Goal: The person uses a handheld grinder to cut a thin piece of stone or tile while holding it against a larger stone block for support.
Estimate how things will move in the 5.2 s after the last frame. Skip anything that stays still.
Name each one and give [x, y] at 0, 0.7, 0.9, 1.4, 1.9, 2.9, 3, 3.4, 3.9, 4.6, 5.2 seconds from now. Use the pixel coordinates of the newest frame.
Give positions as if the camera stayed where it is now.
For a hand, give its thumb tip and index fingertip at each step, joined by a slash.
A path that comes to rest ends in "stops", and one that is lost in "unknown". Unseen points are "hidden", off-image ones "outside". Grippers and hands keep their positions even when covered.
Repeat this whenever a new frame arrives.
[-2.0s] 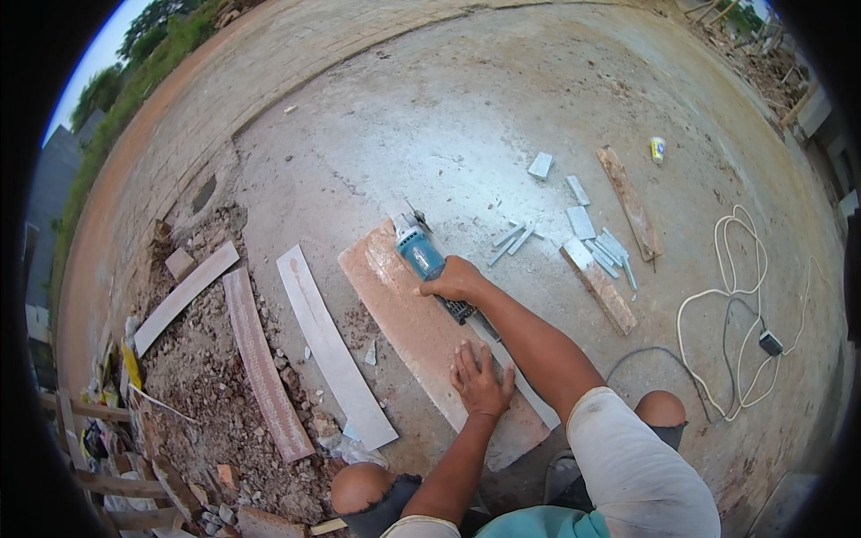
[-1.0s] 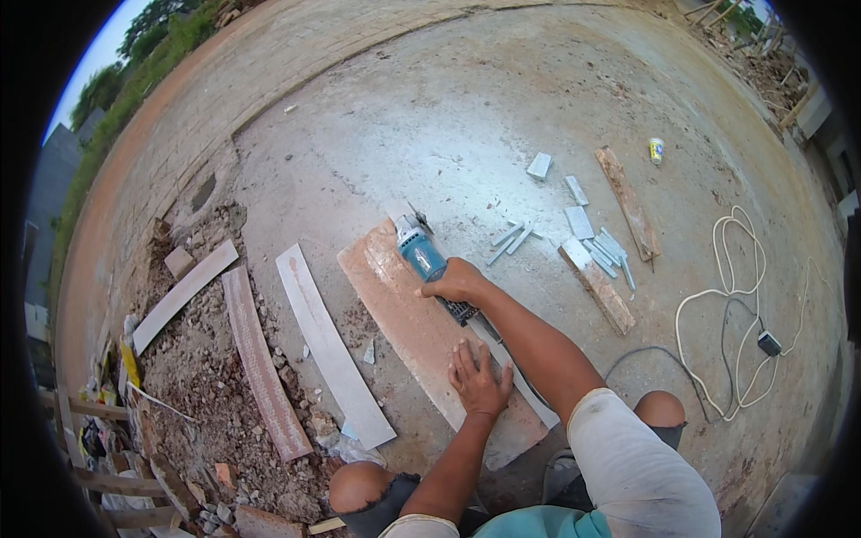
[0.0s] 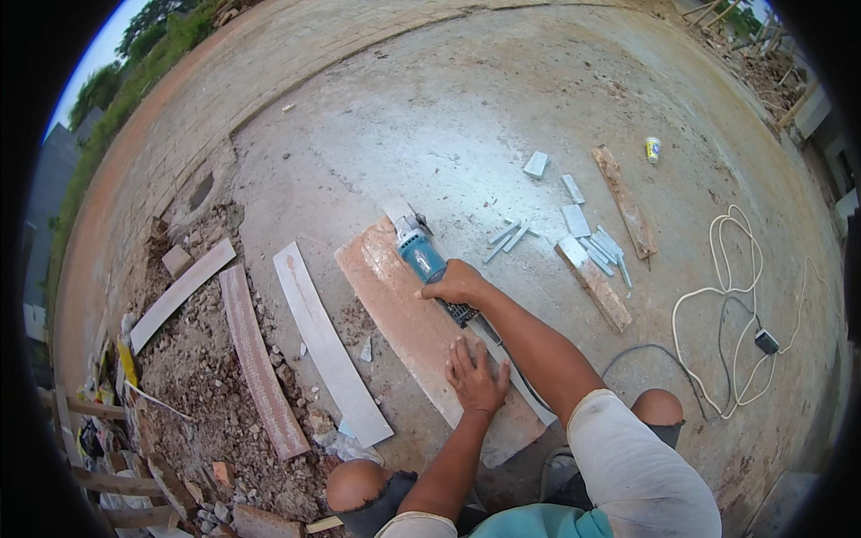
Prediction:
teal angle grinder: [422, 257] [425, 261] [426, 262] [428, 265] [429, 266] [429, 268] [430, 268] [430, 270] [432, 271] stops

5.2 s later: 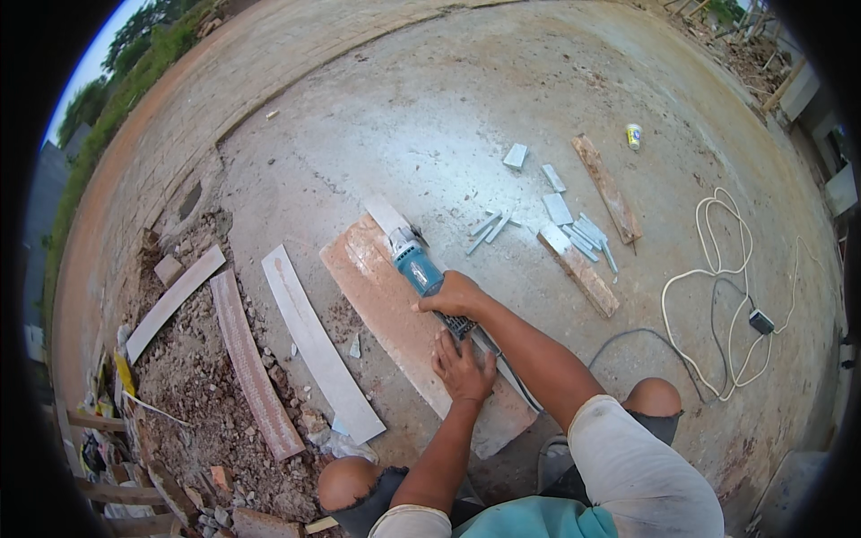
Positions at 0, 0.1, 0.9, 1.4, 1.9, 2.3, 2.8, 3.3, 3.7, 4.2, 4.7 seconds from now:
teal angle grinder: [418, 269] [419, 270] [422, 274] [424, 277] [425, 278] [427, 279] [429, 279] [521, 281] [492, 281] [465, 275] [487, 269]
long pale tile strip: [386, 215] [387, 216] [388, 217] [388, 218] [389, 220] [391, 219] [390, 220] [456, 298] [455, 297] [444, 294] [452, 292]
left hand: [489, 355]/[465, 332] [489, 355]/[465, 333] [488, 356]/[466, 339] [488, 356]/[465, 341] [488, 354]/[461, 339] [487, 355]/[460, 343] [487, 354]/[459, 336] [506, 362]/[469, 338] [531, 399]/[498, 361] [535, 408]/[512, 367] [523, 385]/[506, 353]
right hand: [418, 311]/[445, 292] [418, 312]/[446, 291] [421, 315]/[448, 297] [423, 317]/[451, 298] [425, 319]/[453, 300] [426, 321]/[454, 303] [429, 318]/[450, 306] [510, 324]/[524, 313] [484, 320]/[499, 310] [462, 319]/[484, 304] [481, 316]/[500, 304]

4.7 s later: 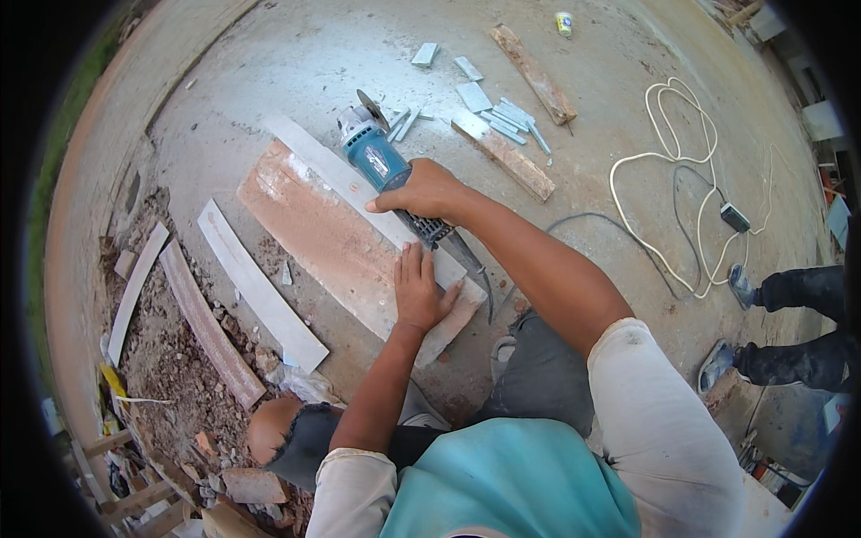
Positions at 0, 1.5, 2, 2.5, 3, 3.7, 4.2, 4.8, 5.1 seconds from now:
teal angle grinder: [379, 161] [319, 174] [321, 174] [325, 174] [326, 175] [328, 177] stops
long pale tile strip: [361, 196] [286, 130] stops
left hand: [456, 284]/[428, 250] [442, 284]/[410, 256] [445, 279]/[419, 254] stops
right hand: [377, 210]/[405, 196] [314, 210]/[348, 189] [321, 212]/[352, 193] [326, 211]/[354, 196] [326, 213]/[355, 195] [331, 215]/[359, 197] [332, 218]/[362, 197] stops

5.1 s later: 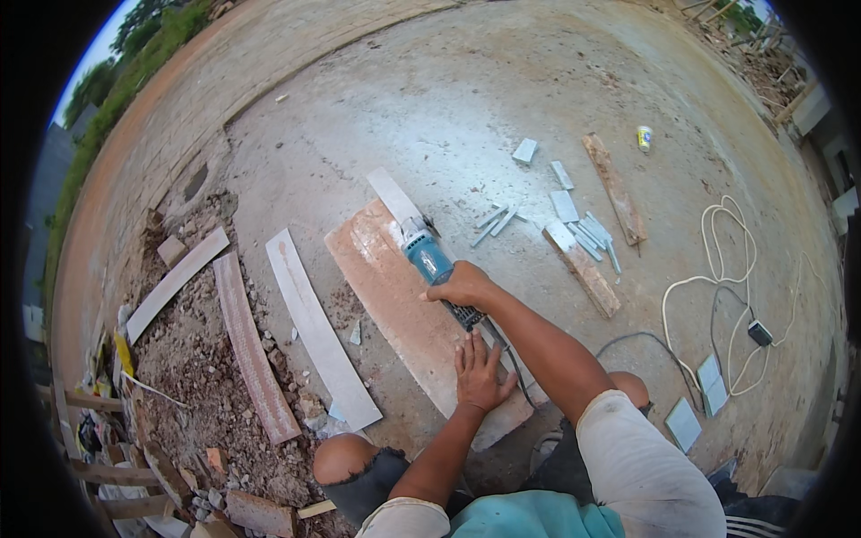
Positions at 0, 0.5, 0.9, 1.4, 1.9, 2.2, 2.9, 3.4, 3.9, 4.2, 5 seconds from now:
teal angle grinder: [430, 261] [431, 261] [433, 263] [435, 265] [436, 267] [437, 269] [440, 272] [442, 275] [444, 277] [445, 279] [449, 283]
right hand: [428, 299]/[454, 286] [427, 299]/[456, 285] [428, 301]/[456, 289] [431, 304]/[460, 292] [433, 309]/[465, 291] [434, 310]/[465, 293] [437, 313]/[468, 296] [439, 316]/[469, 302] [441, 318]/[470, 303] [443, 321]/[474, 301] [446, 325]/[475, 307]

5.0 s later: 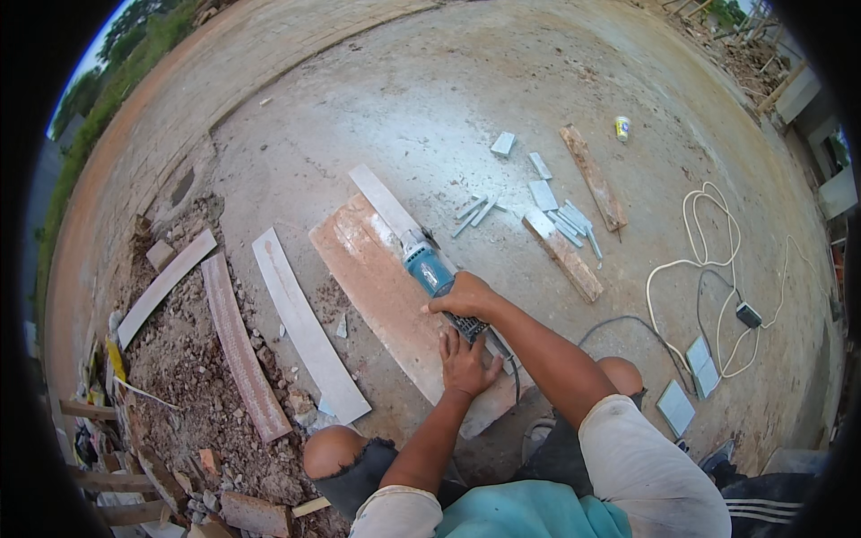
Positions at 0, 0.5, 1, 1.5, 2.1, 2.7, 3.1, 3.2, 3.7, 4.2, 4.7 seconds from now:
teal angle grinder: [430, 272] [432, 273] [433, 275] [436, 278] [454, 273] [482, 275] [444, 278] [439, 277] [426, 274] stops
long pale tile strip: [386, 203] [388, 205] [389, 206] [389, 207] [404, 227] [431, 262] [399, 218] [396, 216] [389, 210] stops
left hand: [498, 358]/[481, 335] [498, 358]/[482, 336] [498, 358]/[483, 336] [497, 358]/[480, 336] [501, 356]/[481, 327] [513, 378]/[490, 347] [502, 375]/[485, 350] [499, 376]/[483, 351] [493, 376]/[479, 353] [500, 375]/[485, 351] [502, 374]/[487, 348]
right hand: [429, 313]/[458, 295] [432, 315]/[459, 298] [432, 317]/[463, 299] [435, 319]/[461, 304] [454, 313]/[471, 304] [474, 312]/[489, 305] [441, 318]/[465, 305] [436, 319]/[461, 305] [426, 315]/[449, 299] [430, 316]/[458, 297] [431, 316]/[459, 300]

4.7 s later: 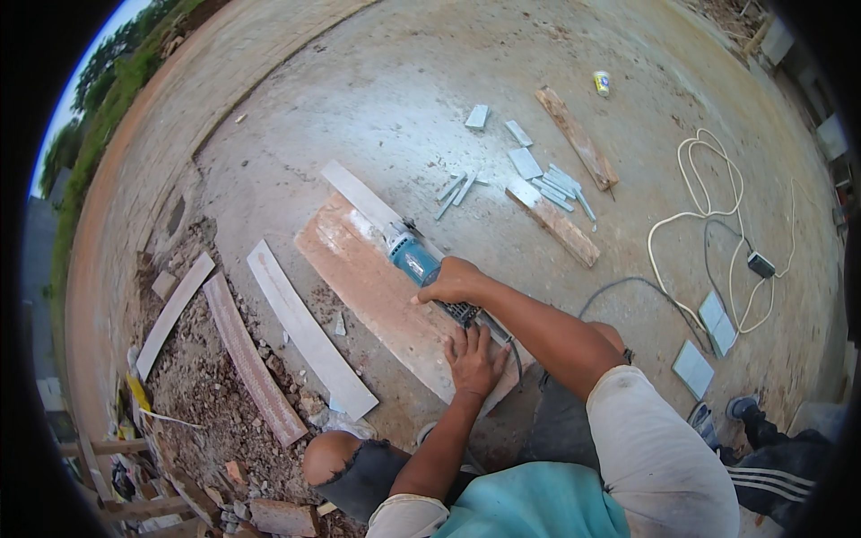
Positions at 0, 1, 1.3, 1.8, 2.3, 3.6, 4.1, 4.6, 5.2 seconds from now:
teal angle grinder: [416, 262] [420, 264] [422, 266] [421, 265] [422, 266] [426, 271] [428, 272] stops
right hand: [419, 304]/[449, 283] [424, 307]/[455, 285] [427, 309]/[457, 285] [426, 310]/[457, 285] [426, 309]/[458, 285] [431, 314]/[460, 293] [433, 315]/[463, 295] stops

